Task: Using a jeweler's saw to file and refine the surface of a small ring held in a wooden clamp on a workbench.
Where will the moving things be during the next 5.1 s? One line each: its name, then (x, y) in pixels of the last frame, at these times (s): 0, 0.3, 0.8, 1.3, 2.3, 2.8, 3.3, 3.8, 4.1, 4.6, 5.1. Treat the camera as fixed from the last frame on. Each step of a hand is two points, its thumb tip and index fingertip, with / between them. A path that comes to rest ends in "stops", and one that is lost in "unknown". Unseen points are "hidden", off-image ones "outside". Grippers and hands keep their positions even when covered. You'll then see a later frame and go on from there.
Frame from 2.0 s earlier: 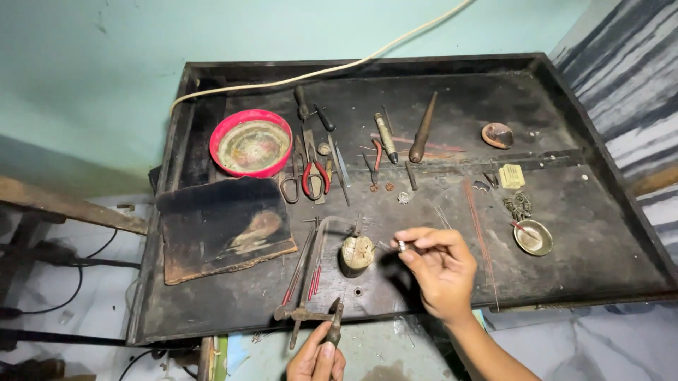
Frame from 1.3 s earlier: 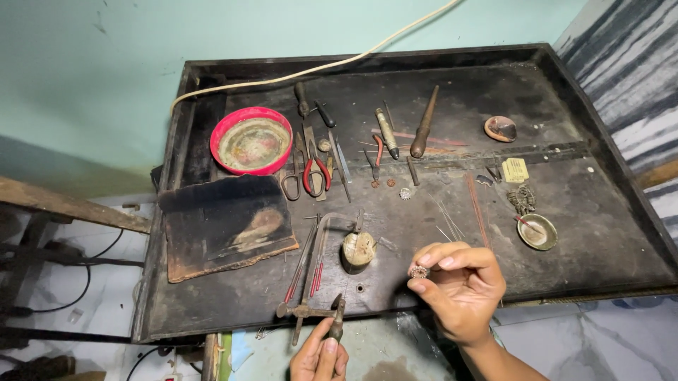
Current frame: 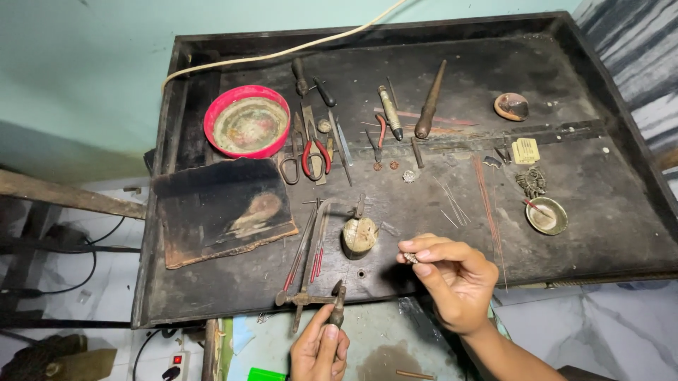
jeweler's saw: (315, 265) (314, 265) (316, 266) (374, 282) (387, 258) (389, 258) (389, 258) (392, 251) (392, 249) (391, 249) (391, 256)
small silver ring: (410, 257) (407, 257) (403, 247) (373, 225) stops
left hand: (334, 328)/(332, 302) (334, 328)/(332, 302) (333, 327)/(334, 302) (344, 324)/(348, 297) (356, 309)/(353, 279) (358, 310)/(355, 279) (357, 310)/(356, 277) (359, 304)/(358, 272) (360, 301)/(359, 269) (357, 301)/(359, 269) (354, 306)/(355, 273)
right hand: (419, 264)/(422, 259) (417, 263)/(417, 257) (413, 253)/(411, 241) (381, 227)/(379, 225) (378, 230)/(387, 220) (376, 231)/(378, 227) stops

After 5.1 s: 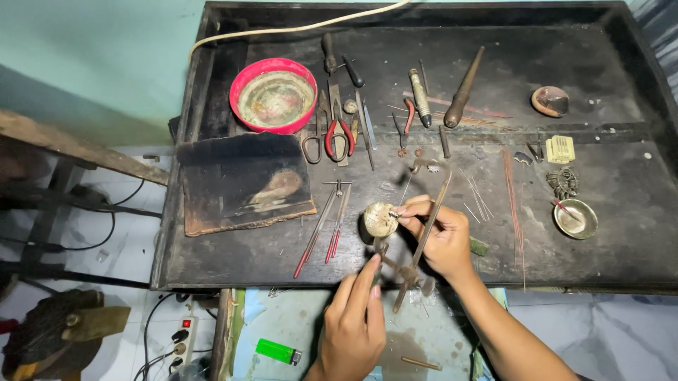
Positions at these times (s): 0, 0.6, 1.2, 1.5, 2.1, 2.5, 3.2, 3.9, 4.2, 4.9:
jeweler's saw: (415, 243) (408, 259) (406, 274) (413, 264) (414, 275) (413, 278) (419, 255) (404, 266) (380, 273) (346, 244)
left hand: (373, 290)/(376, 257) (367, 303)/(371, 272) (363, 316)/(366, 287) (368, 302)/(371, 272) (365, 315)/(368, 286) (354, 320)/(360, 320) (370, 295)/(374, 265) (363, 305)/(366, 276) (357, 311)/(360, 287) (357, 310)/(359, 284)

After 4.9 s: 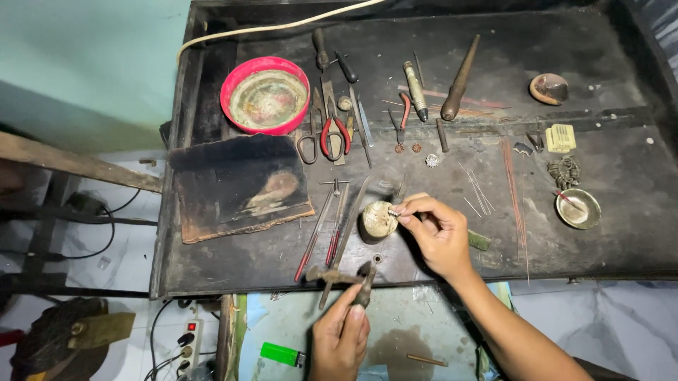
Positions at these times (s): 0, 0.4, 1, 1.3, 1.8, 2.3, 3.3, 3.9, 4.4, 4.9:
jeweler's saw: (345, 243) (342, 243) (344, 238) (344, 237) (324, 250) stops
small silver ring: (393, 212) (394, 212) (393, 211) (392, 210) (401, 211) (458, 261) (458, 273) (459, 277) (451, 273) (448, 269)
left hand: (359, 311)/(361, 284) (358, 312)/(360, 285) (359, 308)/(362, 283) (359, 309)/(360, 281) (344, 316)/(344, 290) (348, 310)/(342, 290) stops
right hand: (400, 216)/(403, 216) (400, 215)/(402, 216) (400, 215)/(401, 215) (399, 214)/(402, 216) (410, 216)/(417, 214) (456, 269)/(490, 265) (454, 282)/(495, 278) (453, 286)/(496, 282) (463, 277)/(464, 275) (461, 275)/(461, 271)

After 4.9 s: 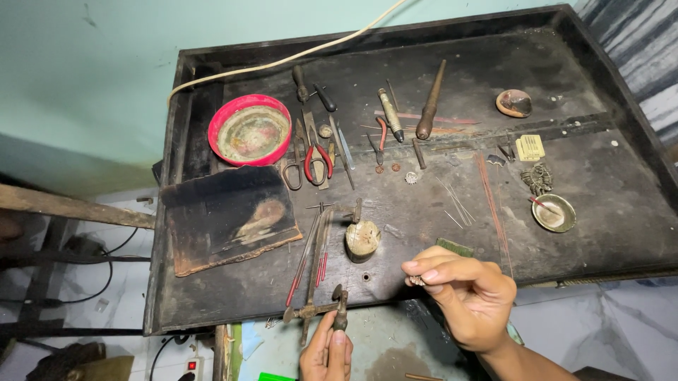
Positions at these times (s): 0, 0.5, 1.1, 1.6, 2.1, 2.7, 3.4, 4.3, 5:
jeweler's saw: (318, 275) (318, 274) (318, 274) (383, 294) (392, 259) stops
small silver ring: (416, 279) (418, 282) (416, 267) (376, 228) (368, 230) stops
left hand: (341, 334)/(337, 310) (342, 333)/(337, 309) (342, 334)/(337, 309) (347, 336)/(347, 310) (355, 311)/(354, 282) (356, 310)/(354, 281) (356, 309)/(355, 280) stops
right hand: (429, 284)/(428, 279) (430, 288)/(427, 273) (428, 271)/(429, 263) (383, 233)/(384, 227) (376, 232)/(375, 232) stops

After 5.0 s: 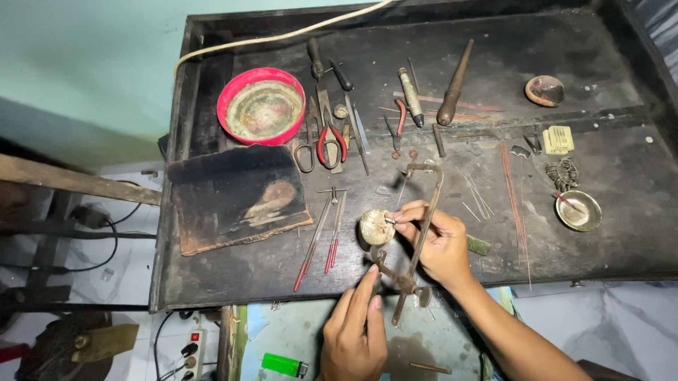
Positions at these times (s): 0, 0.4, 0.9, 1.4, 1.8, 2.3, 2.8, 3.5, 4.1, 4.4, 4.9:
jeweler's saw: (413, 249) (414, 246) (413, 241) (401, 253) (401, 253) (407, 244) (412, 245) (408, 282) (412, 278) (412, 287) (411, 289)
left hand: (372, 298)/(374, 269) (373, 297)/(376, 266) (373, 293)/(375, 262) (366, 304)/(367, 273) (366, 305)/(368, 276) (372, 292)/(373, 262) (374, 292)/(374, 262) (362, 325)/(364, 297) (366, 316)/(369, 289) (361, 326)/(365, 298) (361, 327)/(363, 300)

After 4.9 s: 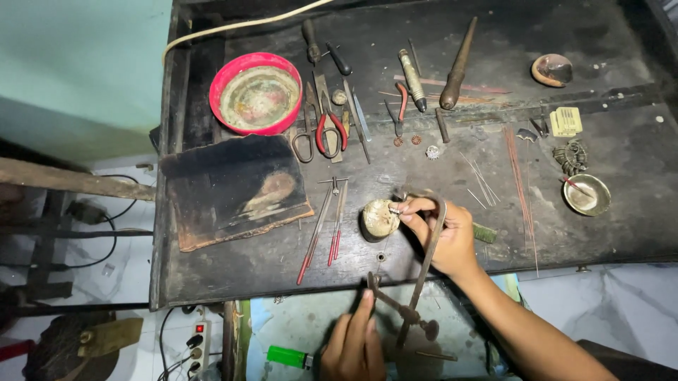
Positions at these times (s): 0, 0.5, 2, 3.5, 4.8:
jeweler's saw: (418, 279) (419, 268) (345, 251) (347, 241) (330, 254)
small silver ring: (395, 210) (395, 210) (395, 209) (398, 209) (452, 259)
left hand: (368, 320)/(370, 293) (374, 308)/(374, 281) (360, 317)/(363, 291) (362, 312)/(364, 285) (352, 315)/(349, 290)
right hand: (401, 215)/(406, 212) (402, 214)/(405, 213) (403, 213)/(406, 215) (404, 213)/(407, 213) (451, 269)/(488, 259)

